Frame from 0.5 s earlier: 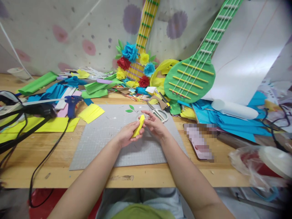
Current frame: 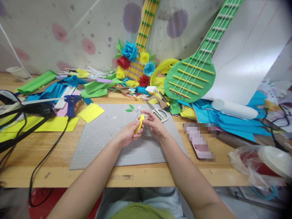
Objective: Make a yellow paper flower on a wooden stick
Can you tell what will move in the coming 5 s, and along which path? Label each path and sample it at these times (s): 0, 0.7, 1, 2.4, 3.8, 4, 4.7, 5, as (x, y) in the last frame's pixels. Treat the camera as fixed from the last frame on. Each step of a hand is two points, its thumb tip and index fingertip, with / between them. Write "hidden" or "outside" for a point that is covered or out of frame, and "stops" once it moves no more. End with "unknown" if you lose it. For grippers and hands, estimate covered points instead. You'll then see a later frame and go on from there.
folded yellow paper: (141, 123) (134, 121) (137, 123) (138, 123) (138, 122) stops
left hand: (142, 121)/(143, 127) (136, 119)/(139, 117) (139, 121)/(142, 119) (140, 122)/(143, 119) (140, 121)/(140, 120) (140, 122)/(140, 120) (141, 120)/(137, 120) (140, 120)/(135, 119)
right hand: (142, 121)/(141, 112) (142, 122)/(143, 123) (140, 123)/(142, 124) (140, 122)/(142, 123) (141, 120)/(141, 122) stops

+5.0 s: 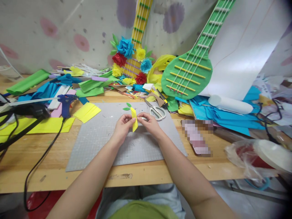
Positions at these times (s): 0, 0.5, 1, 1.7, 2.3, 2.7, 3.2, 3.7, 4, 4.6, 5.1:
left hand: (137, 118)/(132, 118) (136, 118)/(134, 119) (134, 117)/(133, 117) (129, 116)/(130, 118) (139, 120)/(135, 119) (140, 121)/(136, 119) (138, 122)/(136, 120) (137, 121)/(134, 120) (137, 121)/(134, 120) (134, 119)/(136, 120) (133, 119)/(134, 120)

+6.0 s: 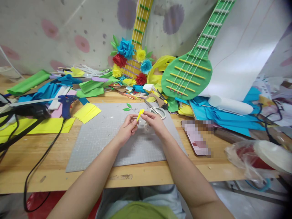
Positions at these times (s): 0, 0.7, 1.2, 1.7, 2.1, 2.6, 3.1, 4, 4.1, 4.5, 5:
right hand: (141, 115)/(138, 114) (142, 115)/(139, 115) (140, 116)/(139, 115) (138, 120)/(139, 118) (138, 119)/(139, 117) (143, 114)/(143, 114) (143, 114)/(144, 115) (143, 115)/(144, 116) (142, 115)/(144, 116) (142, 116)/(144, 116) (141, 117)/(140, 119)

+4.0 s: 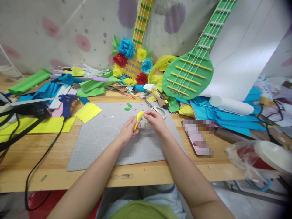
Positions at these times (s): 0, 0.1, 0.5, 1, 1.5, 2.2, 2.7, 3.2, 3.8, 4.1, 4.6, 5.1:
left hand: (138, 118)/(140, 122) (138, 118)/(141, 121) (138, 118)/(141, 121) (136, 117)/(139, 120) (140, 124)/(140, 119) (142, 123)/(142, 124) (142, 123)/(139, 126) (141, 123)/(141, 124) (140, 124)/(141, 124) (140, 125)/(141, 125) (138, 118)/(143, 118) (136, 119)/(143, 121)
right hand: (143, 114)/(145, 116) (143, 114)/(144, 116) (143, 115)/(144, 116) (142, 116)/(141, 119) (139, 123)/(138, 123) (140, 123)/(140, 125) (141, 123)/(140, 124) (140, 124)/(138, 124) (140, 122)/(140, 124) (140, 122)/(140, 124) (139, 121)/(138, 124) (140, 119)/(140, 123)

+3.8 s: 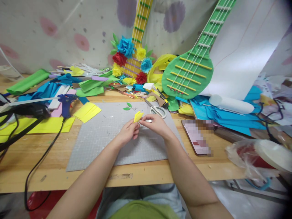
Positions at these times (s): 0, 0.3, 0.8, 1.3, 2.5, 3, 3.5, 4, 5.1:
left hand: (139, 124)/(141, 124) (139, 124)/(140, 125) (138, 117)/(142, 118) (136, 119)/(142, 121) (140, 119)/(141, 121) (138, 119)/(138, 119) (134, 117)/(134, 118) (135, 119)/(136, 118) (136, 117)/(138, 119)
right hand: (140, 122)/(140, 124) (139, 121)/(139, 123) (139, 121)/(138, 124) (140, 119)/(140, 123) (139, 121)/(140, 124) (140, 120)/(138, 122) (140, 118)/(138, 117) (138, 121)/(135, 120) (139, 118)/(137, 119)

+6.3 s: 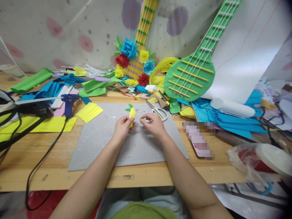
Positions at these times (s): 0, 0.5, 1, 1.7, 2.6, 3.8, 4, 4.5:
folded yellow paper: (132, 117) (132, 113) (127, 108) (127, 115) (127, 113) (126, 116) stops
white-handled scissors: (157, 111) (157, 112) (155, 115) (144, 126) (154, 117) (157, 117) stops
thin whitish tie strip: (136, 123) (138, 124) (130, 121) (121, 126) (122, 128) (134, 124) (134, 124) (146, 106)
left hand: (135, 117)/(134, 120) (136, 115)/(133, 119) (130, 110)/(127, 114) (126, 116)/(125, 117) (126, 115)/(124, 116) (136, 121)/(128, 118) (136, 120)/(127, 118) (126, 114)/(127, 117)
right hand: (141, 119)/(140, 120) (158, 115)/(159, 110) (155, 120)/(154, 116) (144, 134)/(146, 129) (156, 121)/(157, 120) (134, 125)/(135, 118) (135, 125)/(136, 118) (145, 106)/(148, 103)

